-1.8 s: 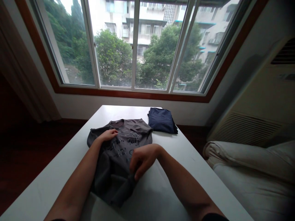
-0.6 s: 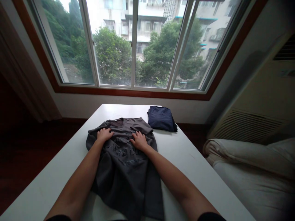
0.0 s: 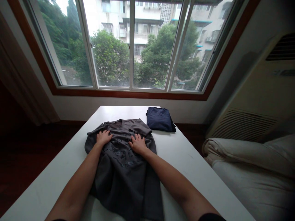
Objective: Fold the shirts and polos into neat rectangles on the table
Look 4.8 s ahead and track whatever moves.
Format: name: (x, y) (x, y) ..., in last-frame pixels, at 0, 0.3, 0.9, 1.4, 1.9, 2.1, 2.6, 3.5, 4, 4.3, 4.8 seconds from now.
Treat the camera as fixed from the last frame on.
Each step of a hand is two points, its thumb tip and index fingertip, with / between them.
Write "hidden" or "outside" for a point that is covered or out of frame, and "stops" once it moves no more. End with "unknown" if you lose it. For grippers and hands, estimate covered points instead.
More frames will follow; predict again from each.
left hand: (112, 135)/(110, 132) (108, 133)/(105, 130) (99, 131)/(101, 130) (94, 130)/(85, 125) (102, 132)/(102, 128) (102, 132)/(104, 130) stops
right hand: (129, 143)/(131, 137) (128, 141)/(132, 135) (137, 135)/(137, 134) (142, 131)/(144, 129) (138, 133)/(137, 132) (130, 138)/(128, 138) (107, 177)/(101, 166) (102, 180)/(104, 176) (101, 209)/(101, 204) (101, 185)/(101, 182) (122, 151)/(121, 143)

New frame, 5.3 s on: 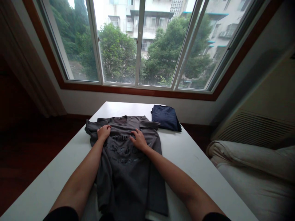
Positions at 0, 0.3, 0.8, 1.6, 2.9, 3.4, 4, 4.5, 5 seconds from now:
gray printed T-shirt: (127, 155) (128, 153) (128, 154) (129, 153) (127, 149) (128, 150) stops
left hand: (109, 128)/(111, 128) (112, 128)/(114, 129) (117, 131)/(115, 130) (121, 132)/(116, 124) (121, 124)/(119, 121) (125, 136)/(125, 131) (92, 188)/(99, 183) (96, 215)/(108, 194) (97, 188)/(96, 192)
right hand: (131, 137)/(131, 132) (133, 132)/(134, 130) (134, 130)/(135, 127) (135, 128)/(136, 124) (136, 124)/(138, 121) (137, 136)/(136, 130) (149, 173)/(150, 171) (162, 199)/(149, 176) (168, 194)/(157, 185)

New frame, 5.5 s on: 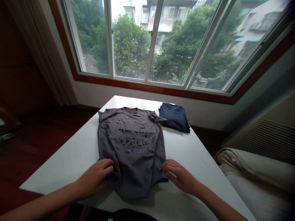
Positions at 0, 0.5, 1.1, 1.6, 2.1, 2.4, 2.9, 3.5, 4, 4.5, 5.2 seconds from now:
left hand: (104, 179)/(114, 175) (88, 170)/(87, 172) (100, 145)/(100, 147) (103, 117)/(100, 115) (108, 113)/(106, 114) (98, 112)/(98, 112) (98, 116)/(95, 114) (124, 119)/(120, 115) (126, 117)/(122, 113) (127, 114)/(124, 111) (128, 113)/(125, 109)

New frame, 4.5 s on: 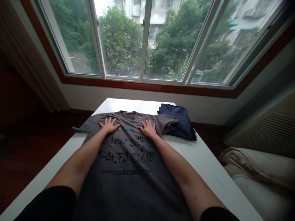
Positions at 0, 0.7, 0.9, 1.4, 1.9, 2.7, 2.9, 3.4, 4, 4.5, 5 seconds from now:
gray printed T-shirt: (127, 157) (127, 152) hidden hidden hidden (128, 147) (128, 148) (126, 150) (126, 157) (126, 160) (127, 161)

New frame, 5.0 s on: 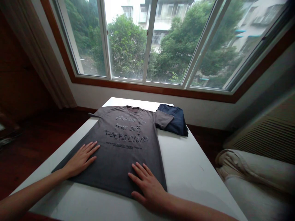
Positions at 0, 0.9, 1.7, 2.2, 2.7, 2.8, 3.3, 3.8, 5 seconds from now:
left hand: (95, 158)/(100, 146) (120, 132)/(122, 128) (117, 137)/(118, 129) (117, 136)/(118, 129) unknown
right hand: (132, 200)/(127, 176) (139, 142)/(139, 135) (138, 138)/(138, 132) (125, 121)/(127, 117) (141, 117)/(144, 114) (143, 116)/(145, 115) unknown

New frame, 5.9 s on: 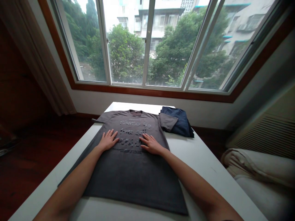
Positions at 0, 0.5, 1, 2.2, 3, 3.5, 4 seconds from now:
left hand: (118, 139)/(117, 132) (113, 136)/(110, 131) (112, 136)/(110, 131) (112, 136)/(110, 131) (112, 136)/(109, 131) (112, 136)/(110, 131) (120, 140)/(119, 134)
right hand: (141, 147)/(139, 138) (145, 142)/(145, 134) (148, 139)/(149, 132) (149, 140)/(149, 133) (145, 143)/(145, 135) (143, 146)/(141, 138) (150, 139)/(151, 133)

